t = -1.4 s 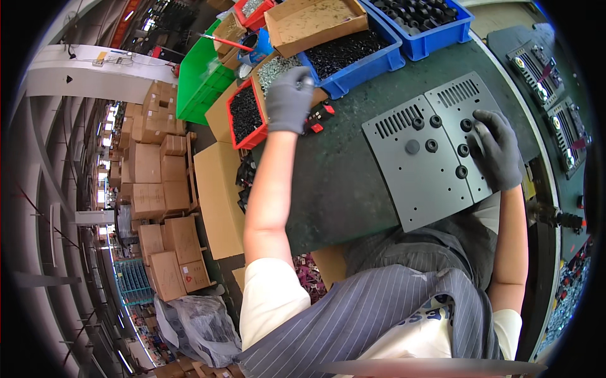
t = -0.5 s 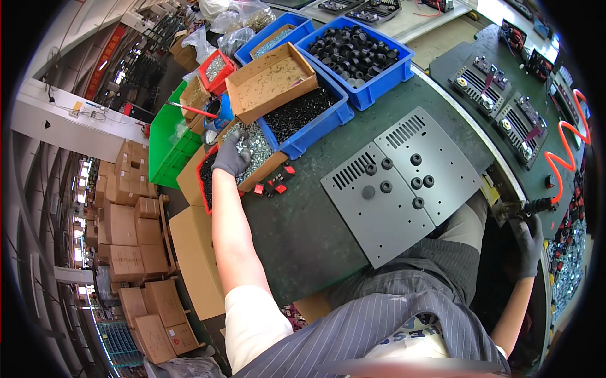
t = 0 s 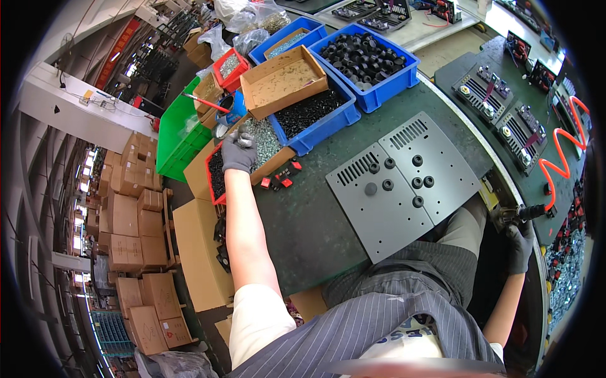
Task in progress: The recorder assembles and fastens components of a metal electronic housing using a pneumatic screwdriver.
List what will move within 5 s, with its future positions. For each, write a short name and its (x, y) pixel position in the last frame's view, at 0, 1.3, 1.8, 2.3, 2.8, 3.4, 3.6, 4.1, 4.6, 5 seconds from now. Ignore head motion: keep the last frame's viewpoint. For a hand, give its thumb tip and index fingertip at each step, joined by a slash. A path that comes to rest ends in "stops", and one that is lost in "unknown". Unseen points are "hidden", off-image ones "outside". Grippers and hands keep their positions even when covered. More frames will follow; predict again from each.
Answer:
pneumatic screwdriver: (514, 215) (402, 236) (344, 239) (326, 254) (303, 252) (416, 187) (404, 189) (378, 169) (332, 137) (316, 135)
handful of silver screws: (245, 140) (355, 233) (366, 247) (372, 247) (379, 248) hidden hidden hidden hidden hidden
black rubber foot: (370, 189) (370, 189) (370, 189) (370, 189) (370, 189) (370, 189) (373, 187) (341, 183) stops
left hand: (239, 129)/(244, 126) (349, 210)/(362, 199) (363, 217)/(381, 218) (369, 217)/(384, 226) (375, 220)/(395, 232) (349, 190)/(355, 181) (380, 193)/(377, 184) (350, 186)/(343, 174) stops
right hand: (515, 226)/(519, 208) (502, 202)/(476, 155) (425, 213)/(424, 157) (429, 233)/(429, 184) (437, 256)/(410, 190) (468, 156)/(449, 131) (458, 163)/(437, 134) (424, 154)/(403, 127) (335, 134)/(330, 117) (313, 148)/(313, 137)

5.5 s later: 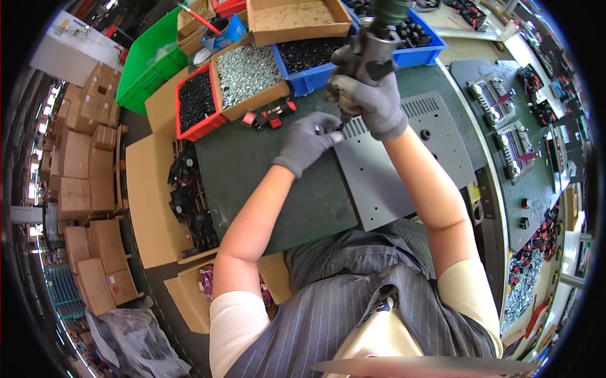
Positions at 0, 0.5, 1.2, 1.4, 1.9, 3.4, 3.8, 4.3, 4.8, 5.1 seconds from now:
pneumatic screwdriver: (366, 64) (448, 137) (475, 174) (476, 182) (480, 114) (486, 136) (503, 179) (515, 160) (475, 87) (426, 55)
handful of silver screws: hidden (309, 165) (361, 202) (364, 206) hidden (373, 181) (392, 192) hidden hidden hidden
black rubber foot: (379, 128) (379, 128) (379, 128) (379, 128) (375, 126) (384, 116) stops
black rubber foot: (396, 127) (396, 127) (396, 127) (396, 127) (396, 127) (396, 127) (396, 127) (396, 127) (393, 108) (399, 109)
left hand: (335, 129)/(332, 118) (312, 144)/(321, 135) (367, 177)/(383, 179) (373, 180)/(390, 185) (377, 132)/(370, 117) (384, 142)/(384, 167) (401, 151)/(398, 179) (407, 143)/(397, 138) (394, 114)/(389, 104) (394, 116)/(389, 106)
right hand: (338, 83)/(334, 56) (444, 138)/(429, 110) (478, 178)/(478, 142) (482, 190)/(483, 146) (481, 112)/(466, 87) (480, 145)/(480, 98) (502, 188)/(507, 154) (517, 161)/(515, 133) (462, 81)/(459, 68) (409, 59)/(412, 50)

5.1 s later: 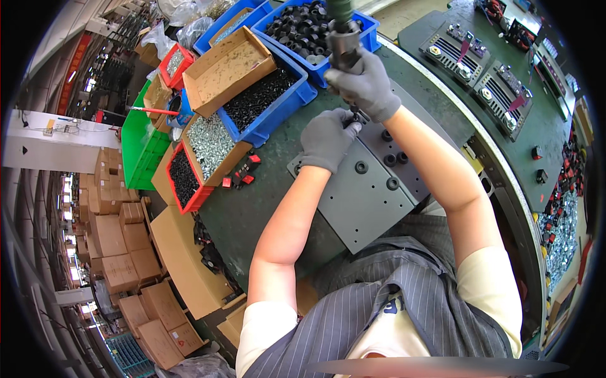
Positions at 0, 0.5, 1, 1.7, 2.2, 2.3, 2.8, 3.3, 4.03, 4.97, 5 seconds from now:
pneumatic screwdriver: (347, 55) (340, 58) (414, 104) (470, 179) (483, 152) (491, 128) (465, 54) (397, 31) (484, 77) (484, 201) (484, 203)
handful of silver screws: hidden (325, 185) (337, 197) (369, 201) (381, 203) (365, 190) hidden hidden hidden (377, 225) (377, 226)
black rubber foot: (387, 135) (387, 135) (387, 135) (387, 135) (387, 135) (387, 135) (387, 96) (392, 91) hidden (393, 90) (393, 90)
left hand: (357, 125)/(349, 117) (325, 165)/(335, 154) (333, 175)/(343, 167) (362, 175)/(382, 175) (371, 168)/(390, 169) (373, 154)/(387, 157) (391, 102)/(382, 93) (398, 97)/(390, 87) (394, 93)/(388, 84) (378, 202)/(394, 196) (380, 203)/(396, 197)
right hand: (329, 72)/(333, 57) (324, 77)/(324, 65) (407, 118)/(383, 75) (468, 195)/(469, 147) (498, 146)/(479, 115) (504, 120)/(482, 94) (451, 49)/(445, 38) (381, 39)/(384, 35) (465, 101)/(452, 60) (506, 203)/(499, 145) (505, 206)/(499, 149)

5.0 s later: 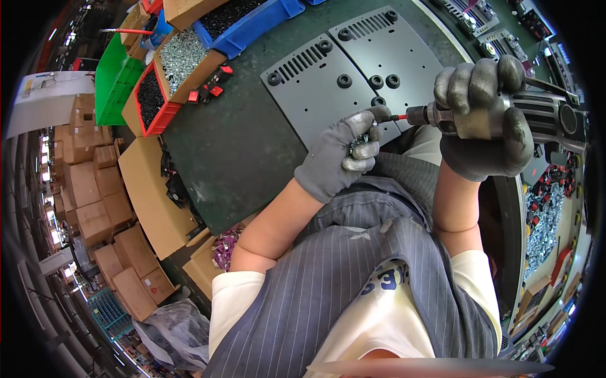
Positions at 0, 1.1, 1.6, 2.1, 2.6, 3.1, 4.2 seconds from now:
pneumatic screwdriver: (497, 116) (534, 98) (501, 54) (493, 45) (506, 113) (491, 126) (463, 62)
handful of silver screws: (359, 143) hidden hidden (339, 65) (370, 135) hidden hidden
black rubber foot: (378, 102) (378, 102) (378, 102) (378, 102) (378, 102) (378, 102) (403, 113)
black rubber foot: (393, 81) (444, 83) (455, 85) (453, 90) stops
left hand: (364, 115)/(383, 114) (439, 92)/(434, 77) (453, 98)/(448, 86) (344, 37)/(361, 36) (376, 96)/(374, 130) (383, 107)/(391, 133) (409, 123)/(400, 111)
right hand: (521, 128)/(514, 57) (534, 91)/(528, 64) (480, 54)/(480, 36) (474, 47)/(470, 24) (516, 130)/(520, 60) (510, 143)/(509, 80) (421, 82)/(424, 49)

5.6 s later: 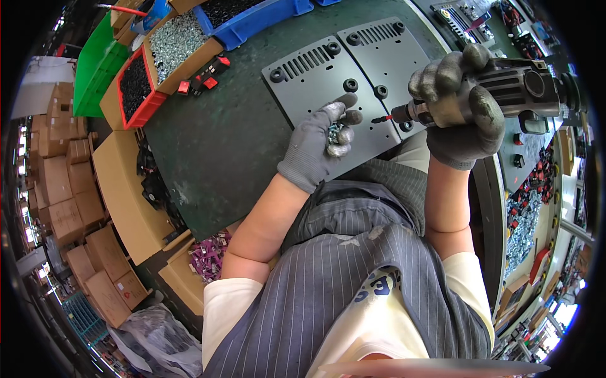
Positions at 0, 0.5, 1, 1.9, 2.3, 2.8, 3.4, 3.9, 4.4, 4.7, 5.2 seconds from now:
pneumatic screwdriver: (483, 96) (485, 102) (494, 116) (514, 143) (514, 165) (509, 125) (494, 124) (463, 96) (482, 103) (491, 110) (485, 125)
handful of silver screws: (334, 133) (341, 141) (347, 147) (373, 149) (377, 154) hidden hidden hidden hidden (343, 135) (345, 152)
black rubber foot: (381, 92) (381, 92) (381, 92) (381, 92) (381, 92) (381, 92) (384, 137) stops
left hand: (335, 107)/(351, 100) (348, 114)/(368, 112) (355, 117)/(372, 118) (389, 123)/(408, 125) (392, 129)/(413, 133) (370, 96)/(384, 103) (384, 145)/(383, 130) (383, 142)/(380, 126) (346, 99)/(360, 99) (348, 106)/(369, 109) (355, 121)/(379, 125)
right hand: (488, 108)/(472, 49) (495, 114)/(482, 47) (497, 126)/(491, 62) (532, 153)/(525, 108) (523, 184)/(529, 147) (524, 127)/(514, 90) (479, 127)/(479, 87) (410, 119)/(415, 95) (446, 115)/(449, 68) (495, 120)/(483, 66) (491, 140)/(481, 88)

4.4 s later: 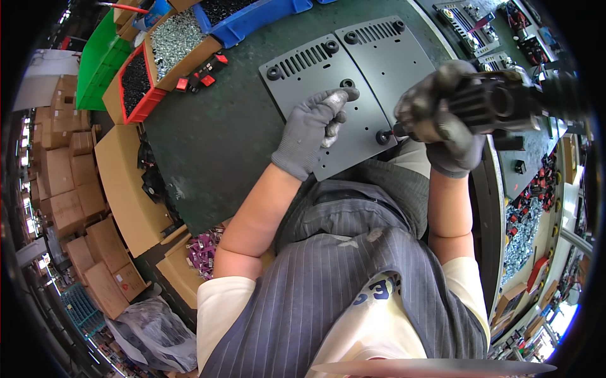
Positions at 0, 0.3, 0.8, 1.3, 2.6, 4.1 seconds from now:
pneumatic screwdriver: (478, 106) (486, 113) (478, 129) (462, 132) (386, 116) (334, 123)
handful of silver screws: hidden (337, 135) (338, 153) hidden hidden hidden
black rubber foot: (347, 85) (347, 85) (347, 85) (344, 88) (303, 168) (324, 167)
left hand: (342, 99)/(356, 99) (342, 107)/(365, 109) (349, 121)/(374, 126) (350, 101)/(342, 82) (329, 168)/(323, 154) (148, 35)/(154, 26)
right hand: (440, 118)/(444, 68) (490, 124)/(480, 66) (485, 146)/(476, 89) (481, 140)/(461, 83) (332, 161)/(335, 102) (341, 144)/(328, 124)

